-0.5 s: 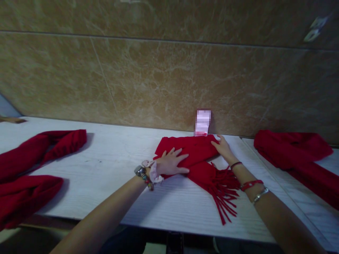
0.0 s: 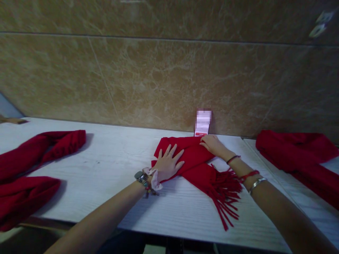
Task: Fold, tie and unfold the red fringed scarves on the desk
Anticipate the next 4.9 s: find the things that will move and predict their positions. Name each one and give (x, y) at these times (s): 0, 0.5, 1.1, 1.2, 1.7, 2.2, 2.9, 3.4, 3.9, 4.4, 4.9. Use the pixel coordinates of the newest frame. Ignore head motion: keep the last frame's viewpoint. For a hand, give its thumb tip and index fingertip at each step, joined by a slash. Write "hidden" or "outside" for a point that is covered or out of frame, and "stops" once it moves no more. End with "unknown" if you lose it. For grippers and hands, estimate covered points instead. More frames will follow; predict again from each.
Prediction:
red fringed scarf: (193, 159) (191, 160) (192, 165) (192, 166) (194, 166) (191, 166) (321, 132) (292, 158) (295, 155) (309, 156) (321, 160)
left hand: (183, 162)/(183, 151) (179, 160)/(179, 148) (181, 170)/(189, 162) (179, 185)/(191, 178) (183, 195)/(191, 183) (173, 157)/(169, 145) (273, 120)/(271, 113) (268, 140)/(266, 137) (262, 138)/(257, 136) (283, 162)/(281, 148) (272, 151)/(287, 147)
right hand: (200, 143)/(200, 143) (199, 163)/(196, 155) (206, 168)/(203, 166) (216, 155)/(217, 148) (218, 142)/(220, 135) (220, 144)/(219, 144) outside (317, 128)/(315, 128) (330, 140)/(330, 137) (316, 165)/(316, 165) outside/(332, 156)

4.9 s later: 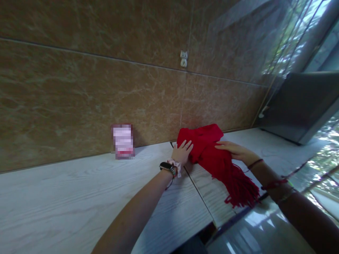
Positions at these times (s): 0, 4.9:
red fringed scarf: (209, 151) (164, 178)
right hand: (215, 148)/(212, 147) (65, 101)/(54, 87)

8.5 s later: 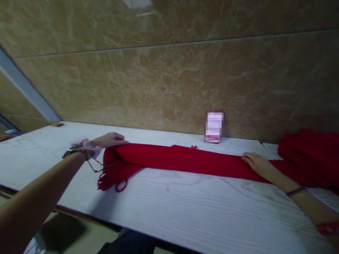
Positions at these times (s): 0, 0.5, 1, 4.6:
red fringed scarf: (183, 159) (169, 151) (178, 160) (182, 170)
left hand: (127, 142)/(118, 146) (96, 112)/(87, 116) (127, 157)/(129, 150) unknown

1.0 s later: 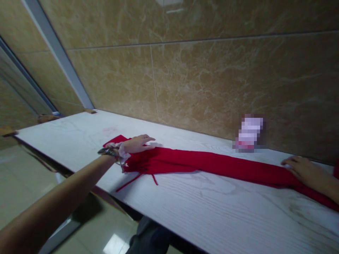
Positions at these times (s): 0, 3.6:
red fringed scarf: (204, 162) (208, 173)
right hand: (282, 164)/(277, 165) (295, 196)/(270, 181)

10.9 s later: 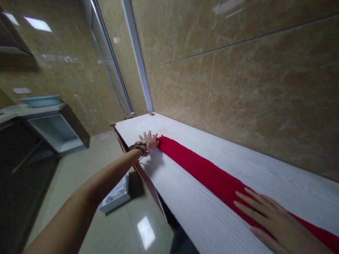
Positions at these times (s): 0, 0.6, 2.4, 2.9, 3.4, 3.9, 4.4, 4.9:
red fringed scarf: (215, 179) (271, 214) (226, 185) (240, 195) (263, 211) (260, 215) stops
right hand: (250, 228)/(233, 204) outside unknown

